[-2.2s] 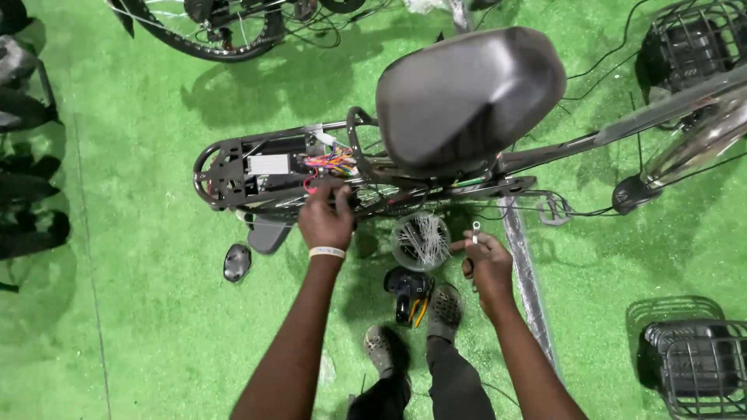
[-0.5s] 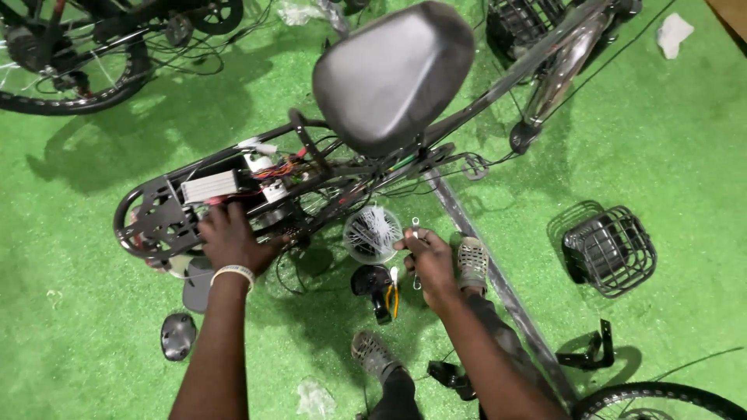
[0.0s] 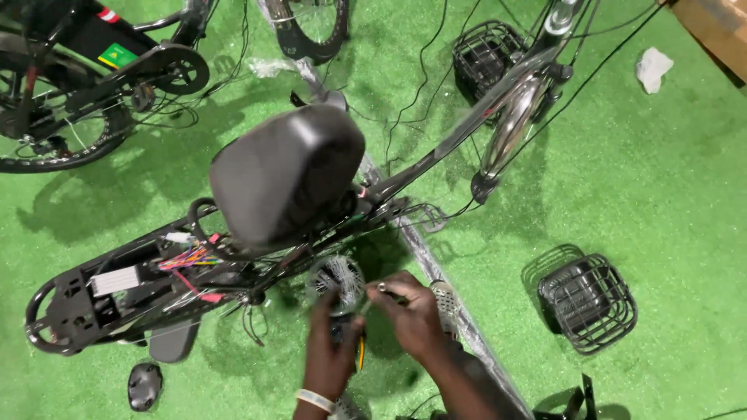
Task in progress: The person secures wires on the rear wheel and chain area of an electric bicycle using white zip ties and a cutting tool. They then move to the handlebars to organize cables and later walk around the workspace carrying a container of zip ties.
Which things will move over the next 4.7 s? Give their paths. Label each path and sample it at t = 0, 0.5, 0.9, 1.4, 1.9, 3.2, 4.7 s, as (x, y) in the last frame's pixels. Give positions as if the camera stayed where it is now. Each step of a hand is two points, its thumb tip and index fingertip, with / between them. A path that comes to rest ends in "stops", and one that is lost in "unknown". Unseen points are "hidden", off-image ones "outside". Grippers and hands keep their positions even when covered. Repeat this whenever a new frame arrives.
small silver wrench: (371, 300) (471, 158) (541, 119) (361, 143) (374, 142) (527, 2) outside
left hand: (354, 314)/(331, 287) (454, 178)/(464, 155) (525, 122)/(523, 121) (364, 162)/(352, 148) (378, 152)/(363, 146) (521, 12)/(527, 14) (521, 8)/(530, 10)
right hand: (373, 293)/(369, 294) (616, 101)/(629, 86) outside outside (664, 0)/outside (535, 67)/(527, 68) (531, 64)/(529, 54)

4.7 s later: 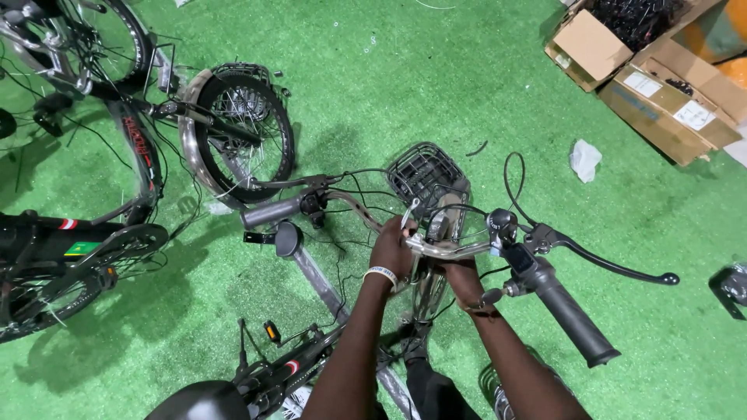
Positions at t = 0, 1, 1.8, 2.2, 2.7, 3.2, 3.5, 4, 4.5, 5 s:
small silver wrench: (407, 217) (396, 364) outside outside outside outside outside outside outside outside
left hand: (405, 232)/(415, 229) (394, 360)/(400, 350) (344, 408)/(345, 399) outside outside outside outside outside outside outside
right hand: (429, 263)/(429, 247) (405, 348)/(405, 336) (402, 414)/(398, 407) outside outside outside outside outside outside outside

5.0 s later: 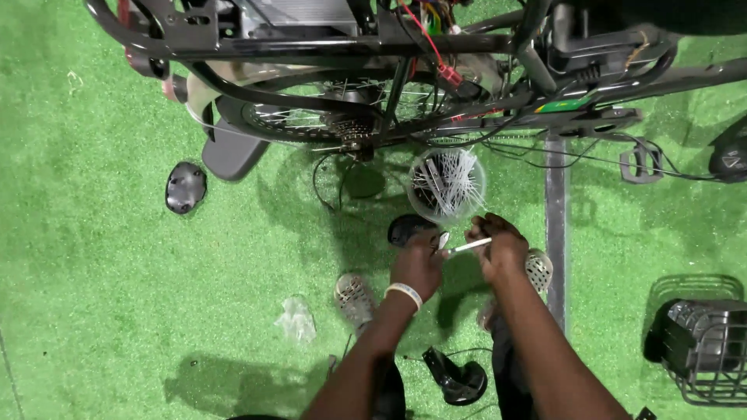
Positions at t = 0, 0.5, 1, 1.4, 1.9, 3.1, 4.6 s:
small silver wrench: (470, 245) (455, 216) (446, 196) outside stops
clear plastic tub of white zip ties: (447, 184) (447, 184) (453, 181) (481, 222) (601, 337) hidden hidden
left hand: (445, 253)/(440, 236) (426, 265)/(424, 261) (437, 265)/(433, 260) (452, 236)/(429, 231) (460, 334)/(456, 291) unknown
right hand: (497, 225)/(489, 214) (463, 203)/(466, 211) (454, 203)/(456, 209) (486, 261)/(487, 267) (581, 360)/(574, 362) unknown

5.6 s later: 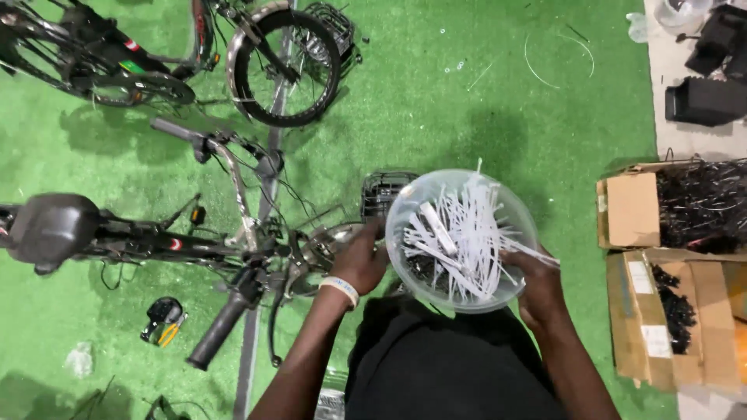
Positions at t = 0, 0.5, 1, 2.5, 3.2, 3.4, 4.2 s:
clear plastic tub of white zip ties: (461, 241) (424, 176) (412, 133) (394, 288) (204, 365) (177, 357) (118, 315)
left hand: (386, 248)/(386, 228) (375, 190)/(373, 188) (378, 165)/(362, 155) (415, 333)/(387, 335) (211, 418)/outside (188, 410)/(180, 410) (107, 358)/(114, 357)
right hand: (502, 258)/(509, 237) (478, 175)/(480, 95) (402, 146)/(378, 124) (373, 284)/(363, 278) (162, 352)/(140, 324) (149, 326)/(165, 312) (58, 279)/(44, 304)

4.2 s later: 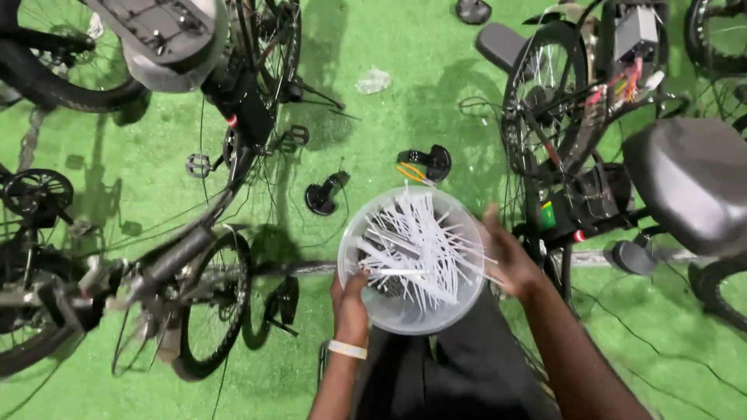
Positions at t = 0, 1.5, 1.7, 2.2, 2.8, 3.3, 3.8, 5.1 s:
clear plastic tub of white zip ties: (413, 260) hidden (352, 244) (373, 304) outside outside outside outside
orange-handled cutters: (413, 174) (421, 192) (418, 185) (553, 183) stops
right hand: (482, 216)/(445, 209) (417, 203)/(418, 205) (410, 195)/(407, 192) (433, 284)/(468, 256) outside outside outside outside

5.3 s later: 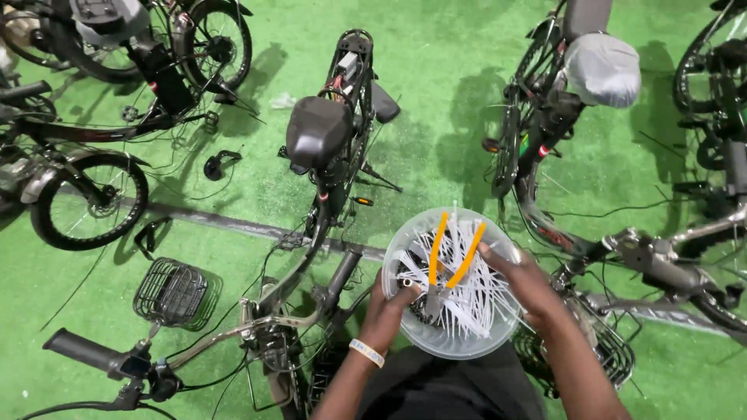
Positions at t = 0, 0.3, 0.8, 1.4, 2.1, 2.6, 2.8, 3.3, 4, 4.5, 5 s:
clear plastic tub of white zip ties: (453, 283) (467, 185) (454, 115) (445, 70) (413, 91) (408, 197) (388, 243) (380, 289) (361, 323) (364, 320) (369, 319)
left hand: (413, 292)/(404, 258) (455, 195)/(422, 184) (440, 147)/(426, 148) (429, 97)/(413, 95) (419, 127)/(420, 125) (431, 216)/(425, 218) (412, 259)/(410, 260) (402, 302)/(397, 306) (380, 333)/(378, 337) (383, 332)/(378, 337) (386, 327)/(379, 340)
right hand: (483, 251)/(486, 250) (483, 148)/(481, 153) (455, 78)/(447, 91) (444, 34)/(441, 46) (402, 64)/(397, 71) (386, 188)/(381, 194) (367, 238)/(364, 241) (352, 297)/(360, 292) (343, 332)/(346, 323) (347, 322)/(349, 315) (356, 313)/(353, 308)

